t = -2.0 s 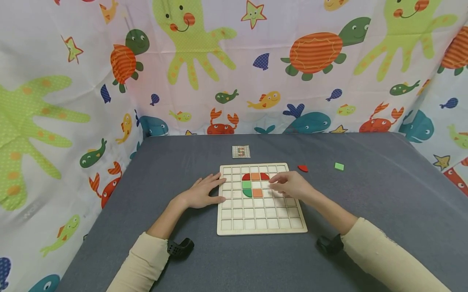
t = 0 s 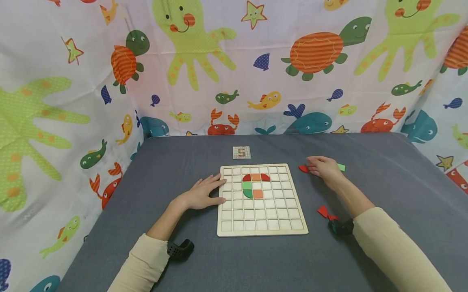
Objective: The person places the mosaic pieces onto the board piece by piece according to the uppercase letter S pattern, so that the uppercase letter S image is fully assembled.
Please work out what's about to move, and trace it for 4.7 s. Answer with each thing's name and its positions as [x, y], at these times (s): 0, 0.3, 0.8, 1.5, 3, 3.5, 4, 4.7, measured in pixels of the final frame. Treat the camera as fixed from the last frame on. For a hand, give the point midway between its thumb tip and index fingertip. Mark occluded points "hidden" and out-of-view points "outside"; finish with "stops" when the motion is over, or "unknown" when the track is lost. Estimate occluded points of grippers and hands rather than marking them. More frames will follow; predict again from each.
red quarter-circle tile: [303, 169] [303, 169] [303, 169] [305, 169] [300, 169] [297, 170] [290, 172] [284, 178]
right hand: [308, 157] [305, 159] [303, 165] [303, 166] [299, 168] [293, 170] [288, 174] [283, 179]

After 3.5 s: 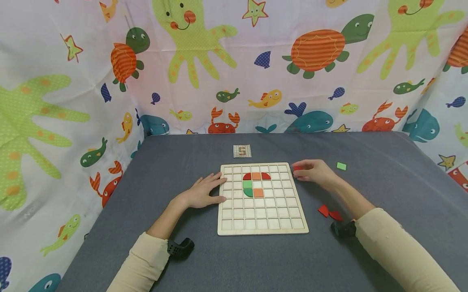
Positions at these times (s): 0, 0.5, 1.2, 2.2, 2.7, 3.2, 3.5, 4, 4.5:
red quarter-circle tile: [298, 169] [291, 171] [285, 177] [275, 185] [269, 189] [267, 192] stops
right hand: [294, 169] [288, 173] [284, 178] [275, 185] [270, 189] [268, 189] [268, 190] [267, 190] [270, 182]

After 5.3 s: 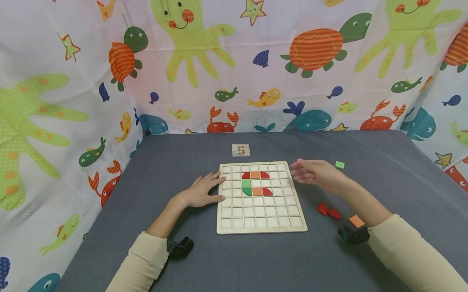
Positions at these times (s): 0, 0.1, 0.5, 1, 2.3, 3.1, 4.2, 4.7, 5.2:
right hand: [295, 164] [298, 162] [316, 157] [330, 153] [345, 147] [338, 149] [332, 164] [333, 165] [334, 168]

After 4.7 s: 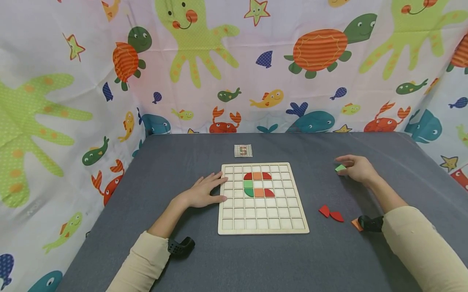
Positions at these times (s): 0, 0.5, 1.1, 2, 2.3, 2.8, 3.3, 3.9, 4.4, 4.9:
light green square tile: [340, 168] [341, 169] [335, 170] [315, 178] [311, 181] [304, 185] [296, 191] [287, 195] [282, 197] [277, 198]
right hand: [336, 167] [337, 169] [334, 169] [316, 176] [311, 179] [305, 184] [297, 189] [288, 194] [283, 194] [280, 196]

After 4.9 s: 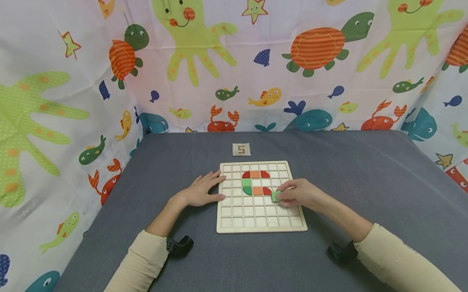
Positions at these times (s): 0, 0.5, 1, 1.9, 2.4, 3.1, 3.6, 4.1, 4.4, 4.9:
right hand: [278, 194] [274, 195] [271, 194] [270, 193] [270, 193] [270, 191] [279, 180] [293, 174] [301, 175] [312, 179]

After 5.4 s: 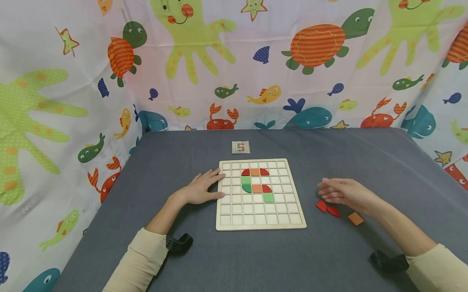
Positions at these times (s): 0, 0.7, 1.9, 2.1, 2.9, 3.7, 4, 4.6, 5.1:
red quarter-circle tile: [333, 211] [333, 211] [333, 208] [333, 208] [324, 198] [309, 196] [302, 196] [284, 201] [275, 205]
right hand: [322, 183] [328, 199] [327, 208] [327, 206] [322, 195] [306, 195] [300, 196] [283, 201] [274, 204]

